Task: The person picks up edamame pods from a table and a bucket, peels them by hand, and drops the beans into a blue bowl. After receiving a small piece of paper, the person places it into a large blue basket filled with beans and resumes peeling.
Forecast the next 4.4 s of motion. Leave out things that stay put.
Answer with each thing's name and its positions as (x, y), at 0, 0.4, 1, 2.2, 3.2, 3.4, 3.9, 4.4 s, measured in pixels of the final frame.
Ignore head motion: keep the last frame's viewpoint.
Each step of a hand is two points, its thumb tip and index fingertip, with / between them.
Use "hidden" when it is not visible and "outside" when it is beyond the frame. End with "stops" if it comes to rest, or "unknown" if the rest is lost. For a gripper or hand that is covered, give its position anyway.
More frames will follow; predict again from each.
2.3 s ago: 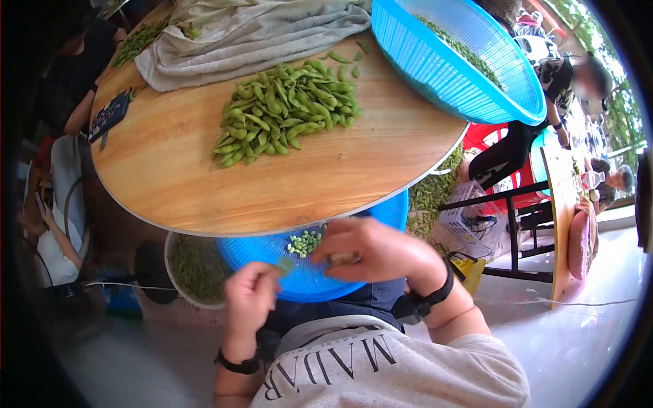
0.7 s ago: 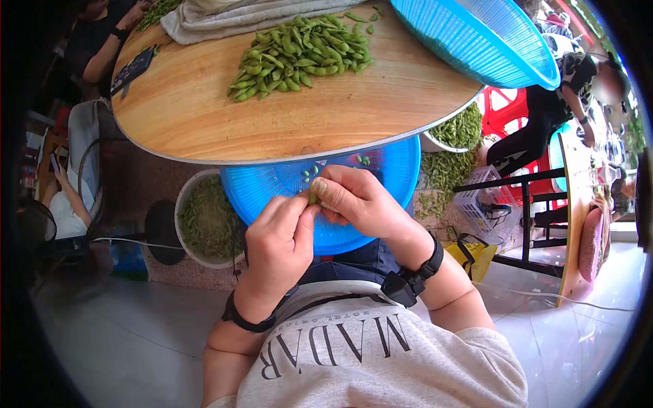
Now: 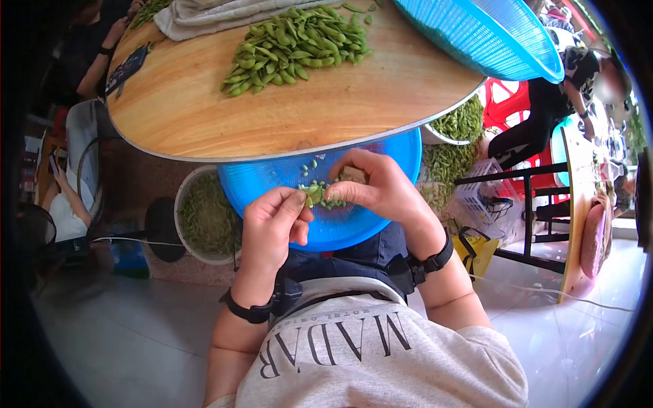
green edamame pod: (312, 194) (312, 219) (315, 187) (310, 207) (197, 207) hidden hidden hidden
green edamame pod: hidden hidden hidden hidden (311, 71) (316, 78) (317, 189) (322, 191)
left hand: (299, 193)/(308, 202) (306, 214)/(314, 222) (310, 190)/(316, 191) (301, 203)/(296, 197) (193, 209)/(187, 194) (195, 207)/(189, 188) (318, 202)/(313, 183) (324, 202)/(317, 188)
right hand: (329, 189)/(337, 183) (321, 218)/(321, 205) (337, 175)/(340, 175) (317, 203)/(318, 196) (326, 78)/(330, 68) (333, 87)/(340, 81) (343, 163)/(337, 182) (331, 176)/(329, 199)

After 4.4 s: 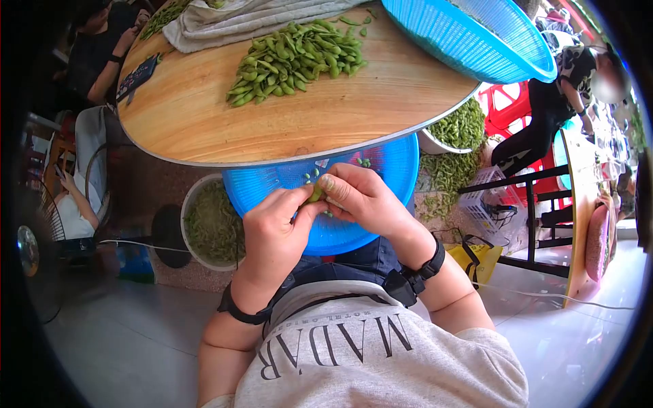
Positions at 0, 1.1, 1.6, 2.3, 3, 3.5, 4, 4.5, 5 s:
green edamame pod: (316, 193) (321, 198) (324, 213) (326, 190) (306, 201) hidden hidden hidden hidden
green edamame pod: hidden hidden hidden hidden hidden hidden (340, 72) (300, 151) (295, 177)
left hand: (319, 202)/(312, 189) (316, 193)/(325, 199) (323, 210)/(329, 214) (320, 197)/(322, 197) (298, 209)/(298, 200) (202, 220)/(198, 214) (231, 162)/(236, 154) (301, 156)/(306, 152) (288, 184)/(287, 176)
right hand: (324, 178)/(324, 200) (330, 196)/(330, 184) (333, 206)/(332, 197) (339, 184)/(337, 172) (336, 198)/(332, 187) (328, 72)/(326, 64) (348, 77)/(347, 75) (319, 163)/(314, 144) (317, 155)/(305, 173)

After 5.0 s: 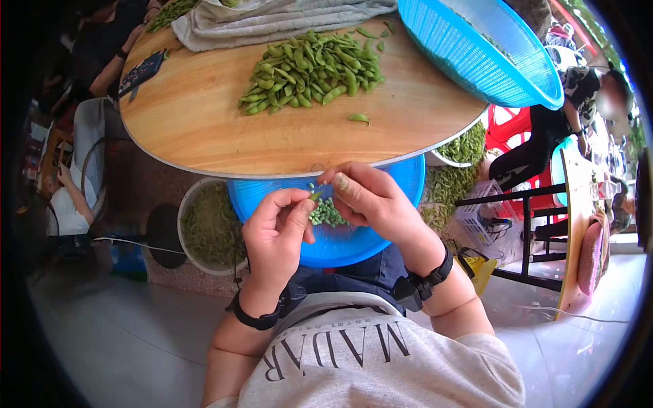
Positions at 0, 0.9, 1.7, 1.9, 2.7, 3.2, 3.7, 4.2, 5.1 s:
green edamame pod: (315, 196) (313, 215) (323, 219) (322, 215) (329, 227) (301, 227) hidden hidden hidden
short green edamame pod: (359, 118) (359, 118) (359, 118) (359, 118) (359, 118) (359, 118) (363, 118) (324, 171) (311, 214)
left hand: (307, 203)/(306, 194) (304, 214)/(305, 211) (315, 224)/(316, 219) (320, 221)/(322, 216) (316, 221)/(322, 222) (297, 226)/(299, 222) (268, 217)/(274, 209) (327, 198)/(323, 178) (309, 224)/(309, 221)
right hand: (340, 176)/(324, 192) (312, 198)/(317, 218) (327, 210)/(328, 225) (326, 216)/(331, 222) (327, 228)/(339, 220) (347, 220)/(344, 212) (361, 119)/(364, 116) (328, 166)/(338, 160) (311, 207)/(327, 224)

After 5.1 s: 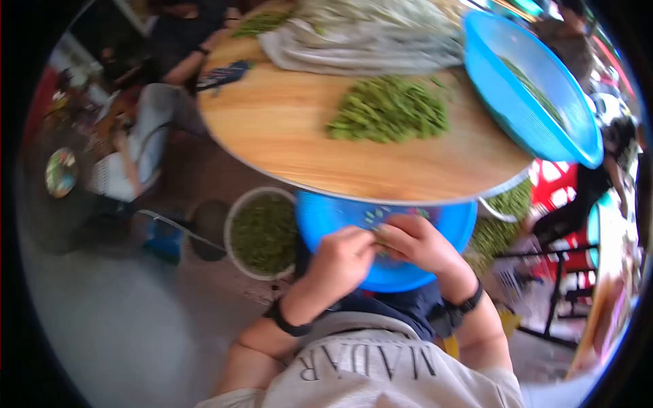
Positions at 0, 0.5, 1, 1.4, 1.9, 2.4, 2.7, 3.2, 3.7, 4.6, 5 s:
short green edamame pod: (375, 237) (381, 240) (377, 244) (319, 231) hidden hidden hidden hidden hidden hidden hidden
plump green edamame pod: hidden hidden hidden hidden hidden (405, 210) (410, 228) (395, 239) (397, 234) (400, 231) (392, 233)
left hand: (373, 244)/(374, 241) (373, 238)/(376, 245) (373, 234)/(378, 240) (318, 228)/(321, 225) (325, 202)/(330, 192) (401, 224)/(404, 210) (404, 241)/(404, 230) (389, 244)/(389, 240) (394, 243)/(392, 239) (397, 237)/(395, 236) (383, 228)/(386, 234)
right hand: (379, 229)/(388, 247) (380, 242)/(388, 247) (384, 252)/(392, 239) (412, 238)/(417, 228) (432, 147)/(438, 141) (440, 200)/(437, 198) (432, 217)/(411, 242) (404, 232)/(400, 247) (406, 228)/(401, 243) (406, 231)/(405, 240) (420, 233)/(419, 229)

